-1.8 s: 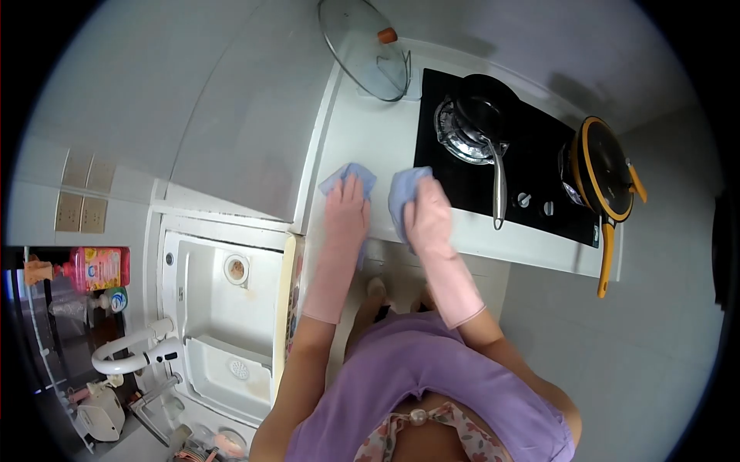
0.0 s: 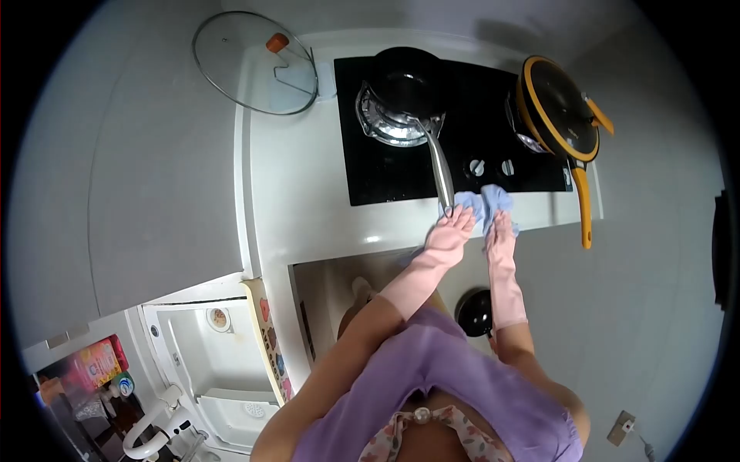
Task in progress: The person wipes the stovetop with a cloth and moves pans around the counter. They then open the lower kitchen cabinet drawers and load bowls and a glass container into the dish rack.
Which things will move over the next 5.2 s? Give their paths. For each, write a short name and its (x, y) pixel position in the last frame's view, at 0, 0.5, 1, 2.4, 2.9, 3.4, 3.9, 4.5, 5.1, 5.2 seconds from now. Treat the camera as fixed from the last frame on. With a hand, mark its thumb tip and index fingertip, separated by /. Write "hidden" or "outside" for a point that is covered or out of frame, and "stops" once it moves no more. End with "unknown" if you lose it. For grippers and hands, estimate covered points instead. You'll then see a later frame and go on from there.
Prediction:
light blue cloth: (465, 204) (332, 200) (338, 172) (320, 215) (490, 205) (560, 198) (492, 171) (455, 183) (462, 179) (463, 178)
light blue cloth: (496, 201) (390, 196) (381, 164) (377, 224) (543, 205) (574, 202) (565, 201) (516, 164) (461, 146) (463, 118)
left hand: (453, 235)/(460, 215) (331, 228)/(338, 204) (354, 183)/(353, 171) (334, 231)/(333, 218) (492, 230)/(500, 214) (558, 213)/(561, 204) (495, 200)/(496, 175) (457, 206)/(458, 188) (464, 208)/(468, 186) (465, 207)/(469, 185)
right hand: (492, 220)/(487, 216) (410, 204)/(399, 197) (379, 176)/(375, 163) (396, 233)/(384, 224) (553, 212)/(548, 203) (573, 209)/(573, 200) (565, 207)/(564, 195) (526, 174)/(522, 162) (475, 143)/(467, 140) (475, 125)/(468, 123)

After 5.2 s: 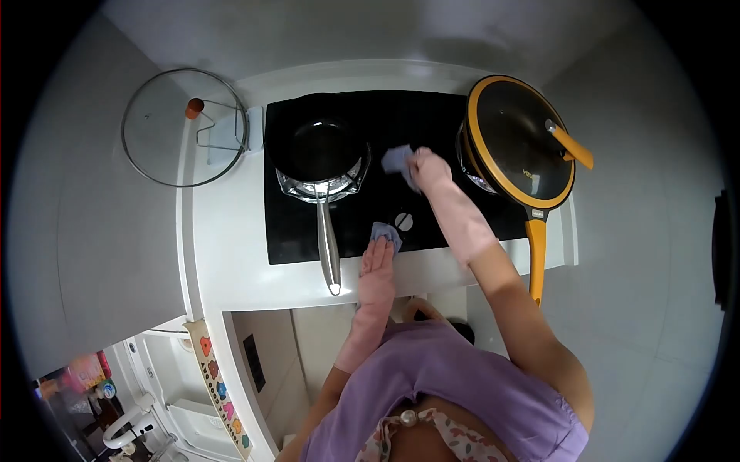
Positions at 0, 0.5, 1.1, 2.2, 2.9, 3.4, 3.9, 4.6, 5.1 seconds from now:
light blue cloth: (385, 234) (381, 234) (382, 235) (411, 249) (318, 263) (448, 265) (387, 268) (254, 254) (197, 261)
light blue cloth: (399, 161) (420, 211) (419, 171) (428, 238) (505, 244) (528, 238) (544, 244) (320, 297) (202, 202)
left hand: (386, 266)/(391, 243) (382, 266)/(386, 242) (383, 264)/(385, 240) (405, 281)/(409, 260) (317, 279)/(314, 266) (443, 284)/(445, 271) (387, 278)/(388, 276) (260, 269)/(262, 257) (204, 276)/(198, 260)
right hand: (413, 168)/(405, 165) (425, 243)/(424, 232) (434, 188)/(432, 178) (434, 251)/(434, 250) (515, 252)/(509, 255) (536, 250)/(533, 249) (544, 260)/(543, 255) (336, 309)/(331, 298) (206, 204)/(213, 203)

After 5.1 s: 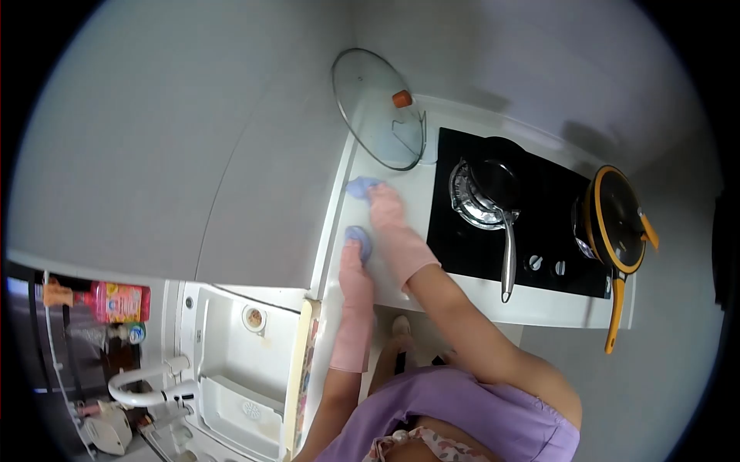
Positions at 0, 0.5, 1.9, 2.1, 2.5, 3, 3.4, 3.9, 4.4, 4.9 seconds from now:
light blue cloth: (358, 239) (388, 267) hidden hidden hidden hidden hidden hidden hidden hidden
light blue cloth: (363, 187) (400, 283) (367, 266) (372, 265) (388, 265) (393, 281) (397, 292) (441, 327) (442, 365) (411, 345)
cream saucepan with wooden handle: hidden hidden outside outside outside (234, 405) (236, 372) (382, 285) (378, 225) (378, 208)
left hand: (363, 256)/(360, 239) (383, 282)/(380, 266) outside outside outside (271, 455)/(265, 455) (277, 437)/(265, 435) (375, 408)/(371, 395) (371, 305)/(371, 305) (365, 273)/(365, 278)
right hand: (370, 191)/(372, 192) (400, 293)/(402, 281) (385, 281)/(385, 266) (394, 280)/(392, 266) (405, 280)/(403, 267) (412, 297)/(412, 281) (422, 312)/(418, 298) (462, 349)/(459, 338) (466, 384)/(464, 375) (431, 368)/(432, 353)

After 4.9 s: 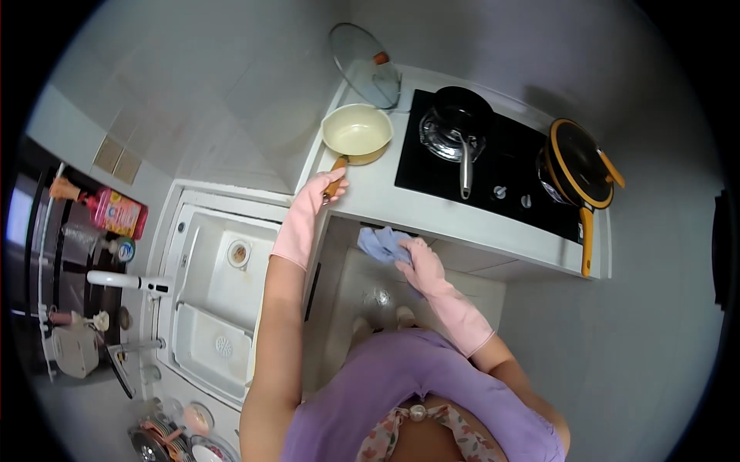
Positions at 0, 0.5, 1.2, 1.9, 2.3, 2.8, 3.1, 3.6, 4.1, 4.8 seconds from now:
light blue cloth: (382, 244) (344, 186) (328, 188) stops
left hand: (342, 169)/(342, 178) (336, 179)/(327, 175) (307, 214)/(283, 205) (347, 221)/(335, 199) (344, 239)/(331, 223) (330, 309)/(333, 315) (320, 403)/(321, 394) outside outside (239, 438)/(237, 438)
right hand: (400, 263)/(400, 244) (355, 195)/(348, 182) (330, 196)/(332, 187) (383, 229)/(385, 211) (455, 266)/(453, 265) (386, 245)/(389, 254) (330, 309)/(315, 293) (225, 438)/(224, 430) (210, 390)/(206, 373) (221, 334)/(229, 316)

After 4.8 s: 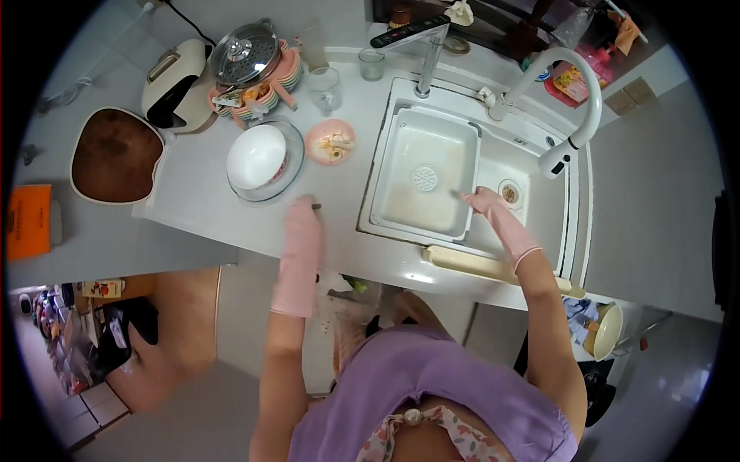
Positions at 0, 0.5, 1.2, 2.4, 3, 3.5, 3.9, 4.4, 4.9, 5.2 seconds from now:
white drain basin: (428, 173) (453, 181) (475, 184) (488, 187) (499, 175) (452, 158) (470, 163) (512, 151) (545, 151) (546, 155)
small gray corner clip: (316, 207) (312, 207) (307, 207) (298, 211) (395, 172) (388, 183) (382, 192) (398, 186) (422, 191) (424, 192)
left hand: (315, 209)/(312, 204) (305, 208)/(303, 203) (306, 212)/(301, 206) (300, 218)/(290, 208) (394, 180)/(395, 172) (372, 184)/(371, 172) (379, 183)/(377, 175) (397, 185)/(394, 175) (420, 191)/(422, 182) (421, 191)/(424, 181)
right hand: (458, 194)/(472, 200) (488, 203)/(492, 204) (513, 207)/(513, 204) (527, 214)/(527, 214) (536, 206)/(538, 208) (503, 205)/(506, 206) (528, 211)/(524, 209) (561, 212)/(563, 202) (574, 213)/(575, 206) (575, 216)/(575, 211)

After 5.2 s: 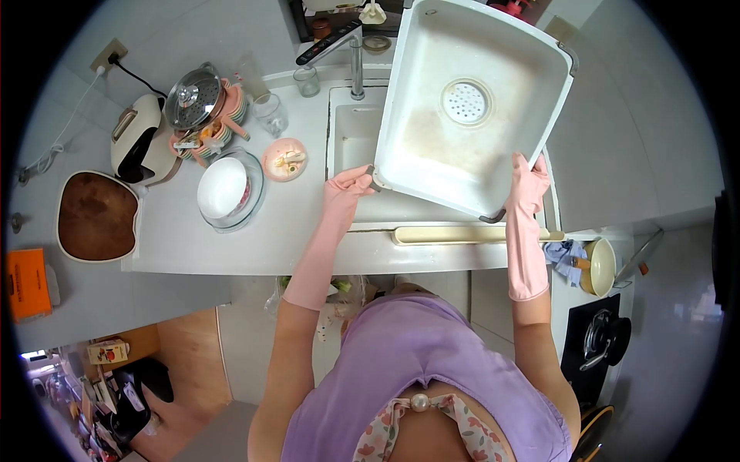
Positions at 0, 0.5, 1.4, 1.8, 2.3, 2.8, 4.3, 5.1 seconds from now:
white drain basin: (471, 110) (470, 112) (463, 116) (401, 142) (394, 162) (388, 167) (380, 166) (380, 166)
small gray corner clip: (372, 177) (370, 176) (364, 180) (342, 226) (361, 220) (355, 221) (338, 219) (338, 219)
pale food scrap: (293, 158) (293, 158) (293, 158) (293, 158) (293, 158) (293, 158) (305, 131) (264, 160)
left hand: (368, 176)/(369, 168) (366, 174)/(366, 166) (361, 176)/(360, 173) (335, 215)/(337, 211) (296, 259)/(310, 257) (307, 278)/(316, 273) (213, 298)/(222, 293) (236, 121)/(233, 120)
right hand: (518, 156)/(517, 152) (517, 158)/(516, 155) (502, 169)/(501, 168) (455, 166)/(452, 160) (436, 170)/(435, 168) (427, 176)/(425, 172) (312, 142)/(321, 136) (258, 162)/(268, 159)

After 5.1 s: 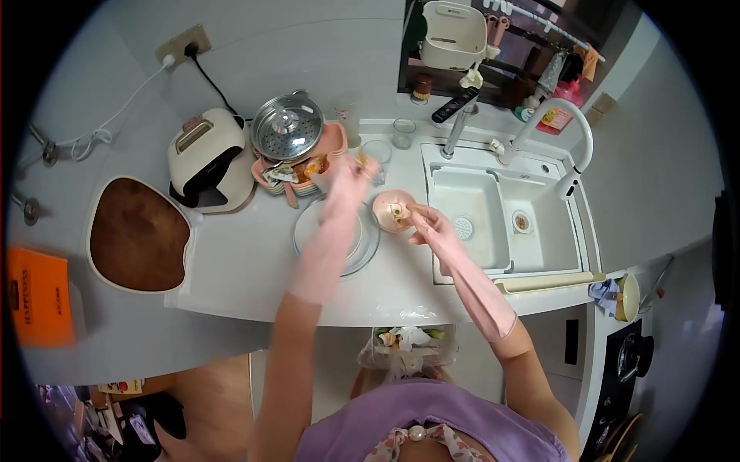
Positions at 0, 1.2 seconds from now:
left hand: (372, 164)/(363, 162) (343, 154)/(340, 140)
right hand: (414, 214)/(410, 211) (464, 273)/(460, 267)

